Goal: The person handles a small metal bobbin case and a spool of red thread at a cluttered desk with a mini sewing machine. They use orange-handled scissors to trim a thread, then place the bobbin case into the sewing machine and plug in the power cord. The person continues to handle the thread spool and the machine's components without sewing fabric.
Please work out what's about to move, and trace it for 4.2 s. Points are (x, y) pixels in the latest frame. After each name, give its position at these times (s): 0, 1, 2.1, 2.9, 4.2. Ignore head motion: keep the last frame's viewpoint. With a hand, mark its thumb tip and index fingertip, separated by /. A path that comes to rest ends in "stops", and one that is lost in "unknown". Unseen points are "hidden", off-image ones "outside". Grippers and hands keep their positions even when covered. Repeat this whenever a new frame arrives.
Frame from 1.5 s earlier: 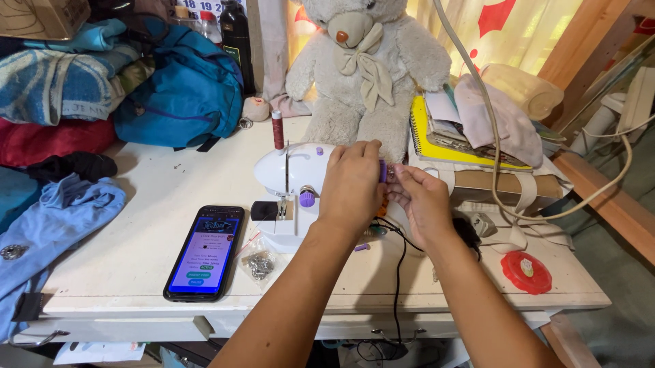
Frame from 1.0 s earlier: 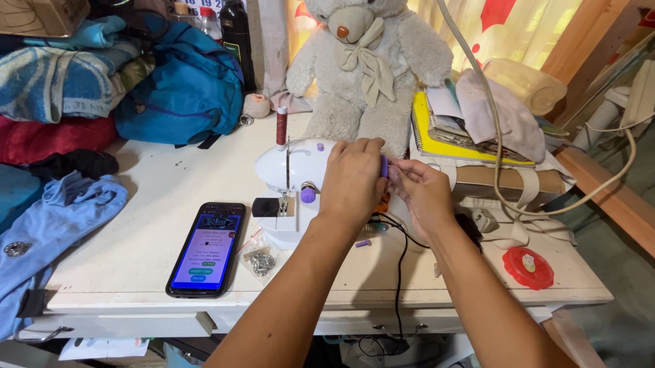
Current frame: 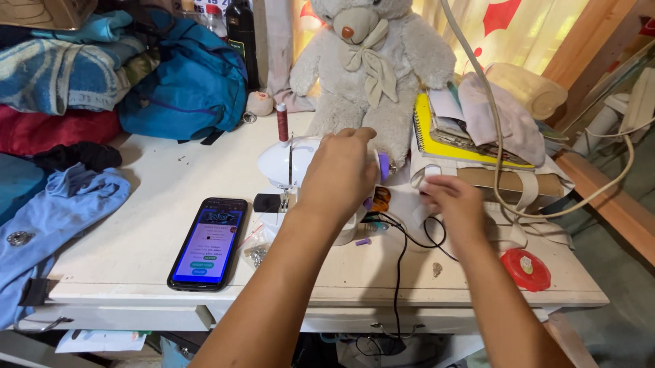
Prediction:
black power adapter: (489, 229) (505, 186) (553, 167) (617, 135) (564, 89)
white power strip: (641, 100) (641, 100) (641, 100) (653, 150) outside
left hand: (366, 162)/(371, 131) (509, 176)/(502, 174) (560, 149)/(553, 157) (643, 144)/(633, 143) (578, 73)/(561, 76)
right hand: (432, 188)/(430, 180) (634, 144)/(622, 145) (653, 133)/(624, 132) (609, 144)/(591, 145) (618, 161)/(589, 161)

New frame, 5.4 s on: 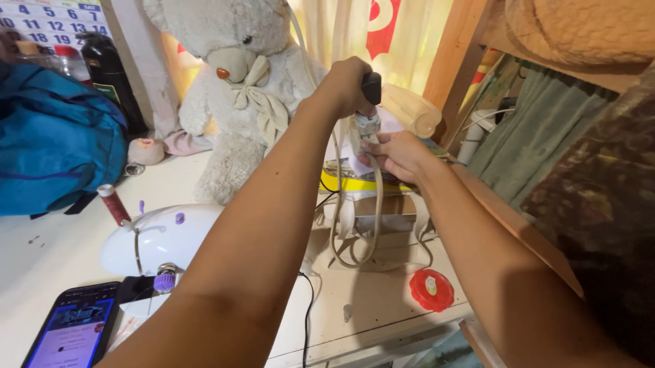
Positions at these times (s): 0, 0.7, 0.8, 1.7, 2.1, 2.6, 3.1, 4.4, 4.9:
black power adapter: (372, 88) (370, 94) (371, 96) (376, 91) (363, 97) (408, 103) (427, 108) hidden (452, 128)
white power strip: (367, 125) (362, 131) (362, 133) (368, 125) (361, 133) (375, 117) (396, 121) (416, 138) (416, 138)
left hand: (368, 116)/(367, 86) (365, 119)/(368, 90) (365, 123)/(368, 93) (377, 101)/(363, 70) (366, 113)/(351, 85) (364, 162)/(356, 115) (349, 174)/(348, 140) (176, 164)/(169, 158) (249, 147)/(242, 147)
right hand: (365, 143)/(361, 143) (374, 120)/(364, 127) (372, 123)/(363, 129) (377, 118)/(372, 118) (368, 117)/(362, 127) (397, 119)/(385, 131) (397, 133)/(403, 147) (372, 193)/(372, 185) (326, 221)/(323, 214)

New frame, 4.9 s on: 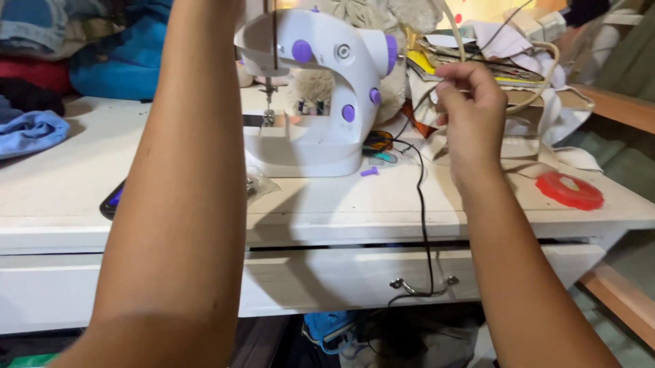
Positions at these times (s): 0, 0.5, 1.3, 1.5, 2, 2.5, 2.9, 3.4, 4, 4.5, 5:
red thread spool: hidden hidden (350, 184) (337, 193) (322, 200) (337, 220) (331, 224) (329, 223) (346, 220) (351, 225) (387, 241)
right hand: (441, 83)/(440, 74) (435, 93)/(425, 85) (434, 164)/(422, 158) (416, 173)/(405, 167) (403, 174)/(404, 160) (366, 139)/(346, 114) (359, 133)/(334, 112) (357, 126)/(336, 108) (353, 133)/(335, 124) (360, 126)/(342, 109) (373, 138)/(365, 111)

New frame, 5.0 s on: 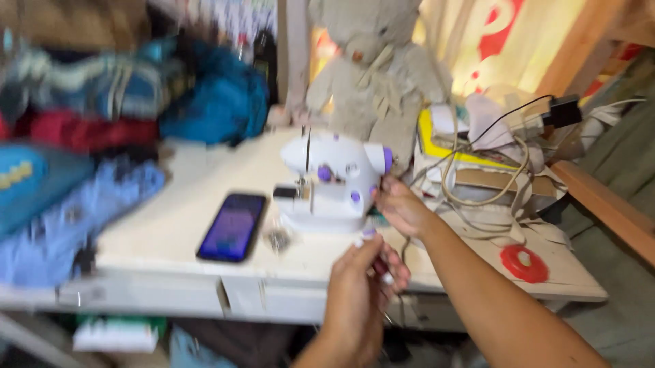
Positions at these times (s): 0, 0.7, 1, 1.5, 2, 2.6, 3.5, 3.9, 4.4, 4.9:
red thread spool: (381, 271) (408, 251) (413, 249) (408, 235) (393, 217) (388, 220) (378, 190) (386, 200) (391, 217) (393, 215)
left hand: (372, 239)/(382, 252) (395, 224)/(406, 232) (403, 223)/(415, 231) (397, 216)/(408, 225) (364, 201)/(395, 204) (369, 202)/(395, 207) (370, 188)/(357, 186) (388, 190)/(370, 190) (392, 209)/(371, 201) (380, 199)/(386, 195)
right hand: (371, 193)/(365, 173) (375, 189)/(371, 169) (376, 193)/(373, 172) (393, 197)/(391, 177) (430, 205)/(412, 208) (405, 212)/(388, 204) (393, 192)/(379, 200) (401, 203)/(388, 205) (408, 220)/(396, 224) (410, 221)/(398, 225)

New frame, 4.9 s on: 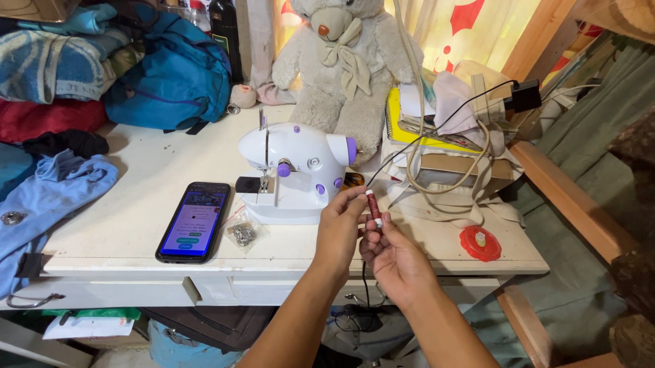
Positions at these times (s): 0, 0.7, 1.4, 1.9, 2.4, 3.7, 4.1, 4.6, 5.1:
left hand: (362, 198)/(369, 191) (360, 205)/(368, 200) (357, 209)/(365, 202) (356, 212)/(365, 206) (355, 213)/(364, 207) (355, 213)/(366, 210) (354, 214)/(365, 210) (353, 214)/(365, 209) (358, 210)/(367, 216)

